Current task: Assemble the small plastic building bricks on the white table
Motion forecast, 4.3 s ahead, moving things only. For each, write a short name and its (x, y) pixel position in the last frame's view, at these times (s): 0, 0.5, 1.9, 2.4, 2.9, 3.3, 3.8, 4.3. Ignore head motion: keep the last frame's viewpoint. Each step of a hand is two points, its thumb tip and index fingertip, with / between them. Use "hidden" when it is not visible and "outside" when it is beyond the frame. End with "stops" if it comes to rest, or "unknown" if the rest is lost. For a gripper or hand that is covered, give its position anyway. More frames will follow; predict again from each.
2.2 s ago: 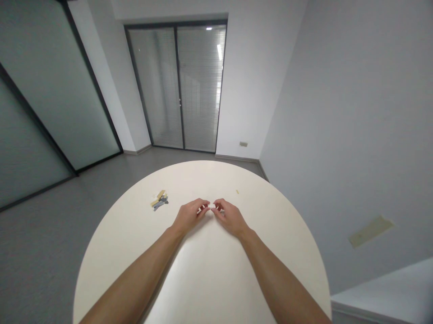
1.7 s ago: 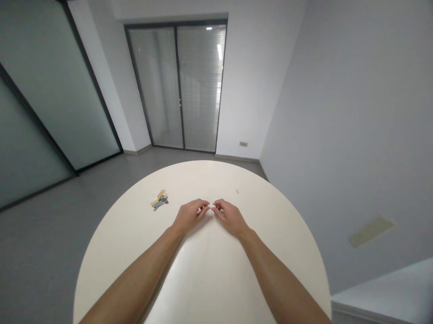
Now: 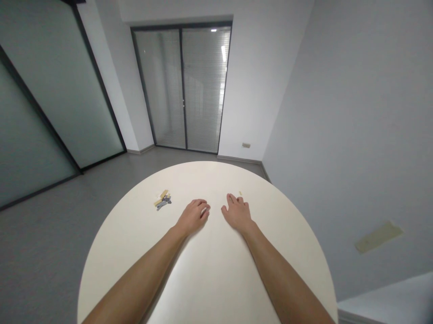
long thin tan brick: hidden hidden hidden hidden (203, 207) (208, 208) (213, 211) (212, 211)
flat gray brick: hidden hidden hidden (204, 204) hidden hidden hidden (181, 204)
right hand: (224, 206)/(226, 195) (219, 201)/(226, 190) (228, 210)/(228, 200) (227, 210)/(228, 200) (226, 209)/(224, 201) (215, 215)/(209, 212) (219, 213)/(218, 215) (218, 211)/(217, 213)

